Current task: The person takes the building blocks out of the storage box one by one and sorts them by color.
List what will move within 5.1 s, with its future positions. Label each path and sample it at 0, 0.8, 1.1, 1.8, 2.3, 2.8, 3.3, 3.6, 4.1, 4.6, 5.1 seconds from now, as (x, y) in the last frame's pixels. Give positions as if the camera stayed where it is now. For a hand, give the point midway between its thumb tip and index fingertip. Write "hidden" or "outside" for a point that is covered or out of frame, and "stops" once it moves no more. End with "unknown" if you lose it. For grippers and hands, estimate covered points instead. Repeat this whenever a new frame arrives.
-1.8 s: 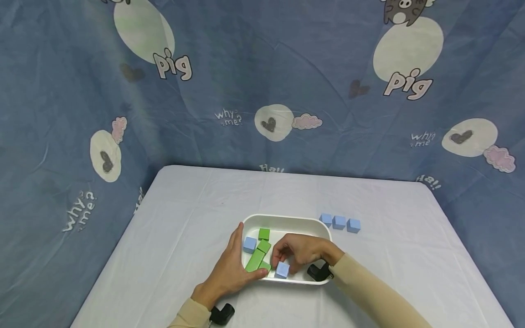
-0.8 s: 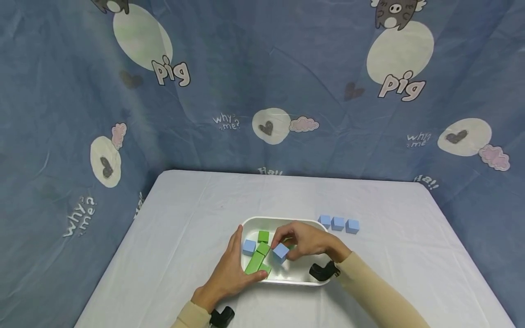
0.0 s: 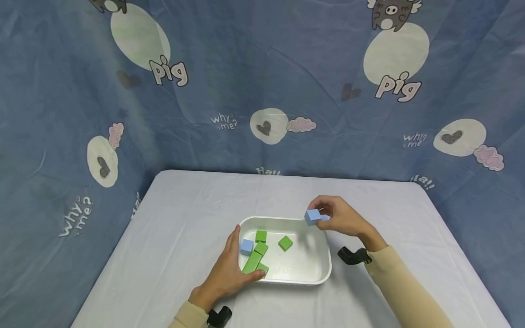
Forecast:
light blue cube block: (313, 217) (347, 207) (359, 208) (369, 216) (367, 221) (364, 224) stops
right hand: (305, 218) (338, 209) (348, 209) (358, 216) (357, 221) (355, 225) (354, 222) (355, 215) (346, 205) (330, 203) (308, 206)

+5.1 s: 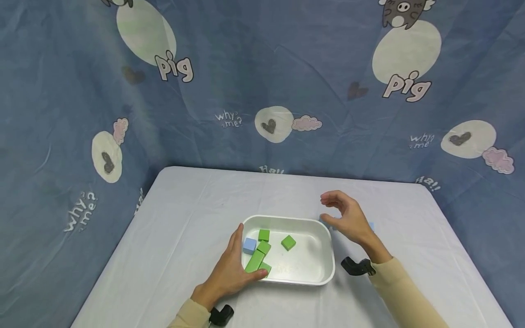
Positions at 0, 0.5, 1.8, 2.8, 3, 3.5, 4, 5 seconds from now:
light blue cube block: (249, 245) (249, 245) (249, 245) (249, 245) (249, 245) (249, 241) (257, 230) (308, 201)
right hand: (313, 206) (294, 209) (250, 222) (244, 242) (243, 245) (245, 240) (251, 229) (301, 203)

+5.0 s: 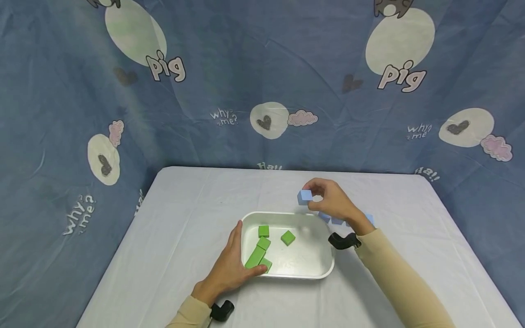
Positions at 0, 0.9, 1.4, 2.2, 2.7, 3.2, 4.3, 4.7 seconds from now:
light blue cube block: (304, 197) (354, 194) (374, 199) (386, 213) (381, 218) (381, 219) stops
right hand: (297, 198) (346, 195) (366, 200) (376, 213) (373, 219) (372, 222) (367, 202) (353, 199)

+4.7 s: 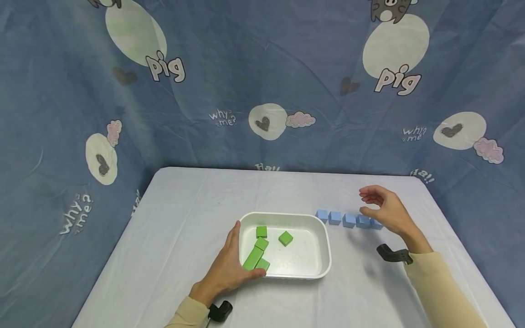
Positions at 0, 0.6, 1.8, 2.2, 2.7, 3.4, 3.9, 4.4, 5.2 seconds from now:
right hand: (350, 200) (330, 194) (293, 200) (281, 208) (273, 222) (272, 234) (275, 241) stops

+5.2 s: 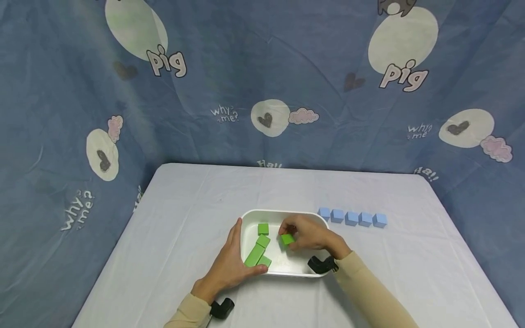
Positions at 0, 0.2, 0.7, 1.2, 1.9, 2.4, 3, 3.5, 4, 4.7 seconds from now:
green cube block: (287, 240) (288, 239) (300, 227) (321, 219) (337, 219) (339, 225) (334, 234) stops
right hand: (278, 241) (279, 240) (290, 229) (311, 221) (326, 220) (327, 226) (316, 235) (314, 237) (321, 218) (311, 206)

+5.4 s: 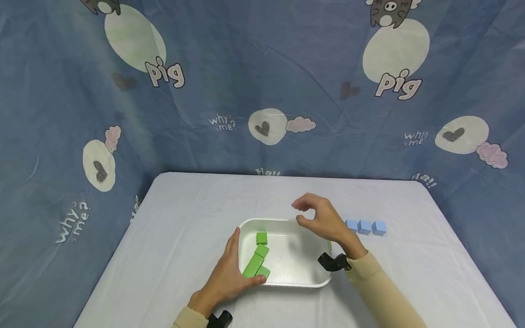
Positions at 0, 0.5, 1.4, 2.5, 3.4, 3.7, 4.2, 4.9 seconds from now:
green cube block: (262, 238) (262, 238) (262, 240) (267, 248) (268, 239) (279, 228) (302, 220) (333, 218)
green cube block: (262, 251) (262, 251) (262, 251) (271, 263) stops
right hand: (287, 212) (265, 225) (252, 241) (260, 247) (259, 240) (269, 230) (292, 221) (322, 220)

